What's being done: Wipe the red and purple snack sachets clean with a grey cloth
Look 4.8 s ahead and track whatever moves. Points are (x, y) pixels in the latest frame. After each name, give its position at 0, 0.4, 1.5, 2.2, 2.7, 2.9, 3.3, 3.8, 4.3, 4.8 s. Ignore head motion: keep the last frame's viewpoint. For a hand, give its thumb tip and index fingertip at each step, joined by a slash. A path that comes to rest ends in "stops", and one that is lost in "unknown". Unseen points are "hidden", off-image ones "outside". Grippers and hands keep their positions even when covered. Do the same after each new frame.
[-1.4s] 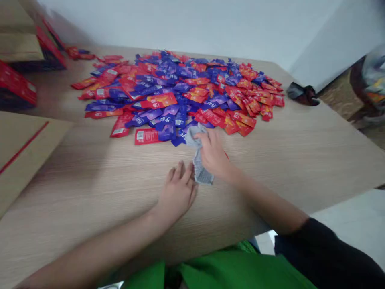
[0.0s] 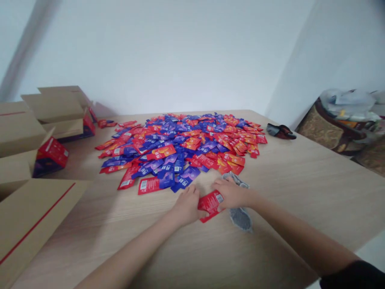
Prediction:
grey cloth: (239, 206) (239, 206) (239, 206) (239, 206) (239, 206) (239, 206) (241, 200) (224, 220) (224, 219) (224, 225)
red snack sachet: (211, 205) (189, 145) hidden hidden hidden hidden hidden hidden hidden hidden
purple snack sachet: hidden hidden hidden (214, 118) (193, 167) (190, 194) (205, 219) (204, 228) (204, 224) (204, 227)
left hand: (206, 215)/(200, 199) (181, 150)/(188, 146) (206, 129)/(205, 125) (208, 123)/(208, 113) (184, 169)/(187, 171) (183, 205)/(184, 210) (205, 245)/(210, 221) (205, 248)/(208, 232) (207, 247)/(211, 229) (208, 253)/(210, 229)
right hand: (218, 209)/(212, 193) (193, 148)/(192, 150) (214, 130)/(216, 128) (218, 119)/(214, 118) (206, 161)/(195, 164) (201, 182)/(191, 183) (227, 194)/(224, 181) (213, 203)/(204, 198) stops

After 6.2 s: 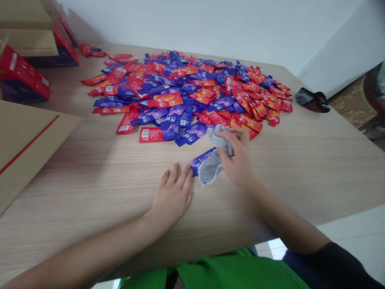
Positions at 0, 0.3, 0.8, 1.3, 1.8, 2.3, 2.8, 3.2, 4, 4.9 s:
grey cloth: (215, 154) (198, 165) (213, 160) (206, 158) (227, 157) (224, 158) (204, 158) (234, 152) (217, 155) (231, 188)
purple snack sachet: (203, 161) (222, 159) (203, 169) (200, 177) (211, 171) (207, 169) (229, 167) (213, 168) (208, 170) (214, 166)
left hand: (189, 189)/(192, 173) (191, 190)/(191, 177) (192, 186)/(196, 169) (193, 186)/(195, 172) (195, 188)/(197, 170) (193, 184)/(198, 169) (194, 186)/(194, 174) (193, 185)/(198, 169) (193, 184)/(198, 169) (197, 177)/(197, 166)
right hand: (218, 149)/(212, 135) (193, 177)/(188, 157) (221, 165)/(209, 155) (199, 172)/(193, 159) (225, 164)/(221, 152) (225, 166)/(219, 153) (196, 167)/(198, 152) (234, 159)/(228, 147) (226, 162)/(219, 146) (238, 179)/(222, 164)

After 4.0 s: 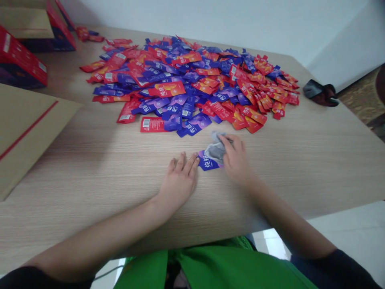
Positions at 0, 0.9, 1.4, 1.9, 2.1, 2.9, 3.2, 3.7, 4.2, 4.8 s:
grey cloth: (218, 148) (234, 181) (238, 170) (260, 164) (252, 163) (217, 143) (231, 141) (228, 140) (210, 149) (210, 149)
purple snack sachet: (209, 161) (215, 157) (218, 157) (227, 146) (221, 145) (210, 158) (216, 156) (214, 156) (210, 161) (215, 157)
left hand: (194, 174)/(198, 160) (198, 167)/(198, 157) (208, 160)/(208, 143) (210, 155)/(213, 157) (208, 161)/(212, 155) (196, 177)/(202, 163) (196, 179)/(203, 163) (197, 179)/(203, 162) (197, 177)/(201, 164) (197, 177)/(201, 166)
right hand: (228, 153)/(221, 137) (239, 171)/(224, 156) (243, 166)/(230, 158) (267, 163)/(251, 157) (261, 160)/(247, 155) (222, 154)/(215, 139) (235, 148)/(228, 132) (230, 152)/(225, 135) (218, 161)/(204, 146) (216, 160)/(204, 143)

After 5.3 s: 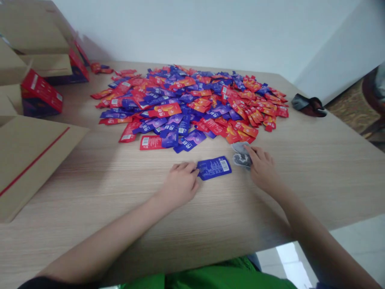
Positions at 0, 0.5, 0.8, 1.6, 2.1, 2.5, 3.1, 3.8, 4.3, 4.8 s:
grey cloth: (242, 155) (245, 161) (245, 161) (245, 161) (245, 161) (245, 161) (245, 161) (239, 160) (185, 169) (216, 158)
purple snack sachet: (214, 168) (212, 158) (193, 93) hidden hidden hidden hidden hidden hidden hidden
red snack sachet: hidden hidden hidden hidden hidden (245, 104) (204, 143) (199, 176) (213, 172) (201, 173)
left hand: (198, 178)/(199, 172) (206, 165)/(209, 151) (187, 96)/(192, 93) (199, 87)/(197, 82) (239, 107)/(245, 103) (238, 101)/(243, 100) unknown
right hand: (248, 164)/(241, 150) (217, 160)/(211, 150) (197, 96)/(196, 95) (242, 96)/(244, 96) (245, 116)/(249, 117) (250, 107)/(246, 108) (219, 144)/(201, 142) (239, 162)/(235, 153) (190, 169)/(185, 164) (221, 161)/(215, 155)

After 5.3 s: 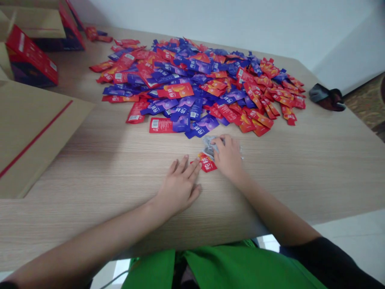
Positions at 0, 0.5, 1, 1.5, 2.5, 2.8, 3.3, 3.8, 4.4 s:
grey cloth: (212, 146) (197, 149) (223, 145) (229, 150) (207, 157) (230, 151) (224, 155) (229, 174) (237, 146)
red snack sachet: (208, 163) (228, 157) (214, 162) (215, 160) (215, 159) (215, 159) (211, 159) (209, 157) (212, 163)
left hand: (200, 185)/(201, 165) (201, 186)/(201, 165) (201, 185)/(202, 165) (199, 181)/(202, 164) (196, 181)/(201, 166) (196, 182)/(203, 164) (194, 178)/(202, 162) (208, 173)/(196, 159) (210, 183)/(211, 164)
right hand: (214, 150)/(210, 144) (205, 147)/(198, 143) (227, 145)/(218, 140) (232, 153)/(227, 147) (214, 157)/(207, 152) (234, 154)/(228, 148) (230, 159)/(223, 153) (231, 170)/(223, 162) (238, 139)/(234, 134)

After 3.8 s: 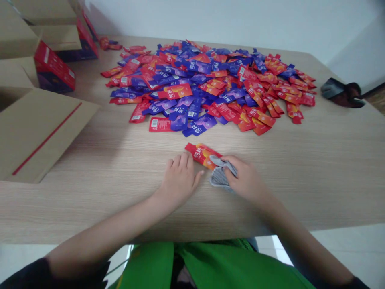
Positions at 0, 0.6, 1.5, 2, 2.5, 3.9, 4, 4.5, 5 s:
grey cloth: (222, 173) (231, 145) (233, 139) (211, 148) (221, 141) (202, 148) (201, 146) (212, 135) (227, 141)
red snack sachet: (204, 155) (206, 161) (206, 157) (203, 157) (203, 159) (224, 150) (226, 153) (207, 154) (211, 153)
left hand: (202, 170)/(192, 157) (204, 180)/(205, 163) (198, 166)/(200, 157) (197, 166)/(204, 157) (200, 169)/(202, 160) (193, 173)/(197, 162) stops
right hand: (225, 168)/(218, 160) (232, 137)/(229, 133) (235, 135)/(230, 131) (218, 148)/(211, 143) (222, 145)/(216, 140) (196, 150)/(190, 143) (196, 151)/(192, 143) (216, 143)/(209, 134) (230, 142)/(224, 134)

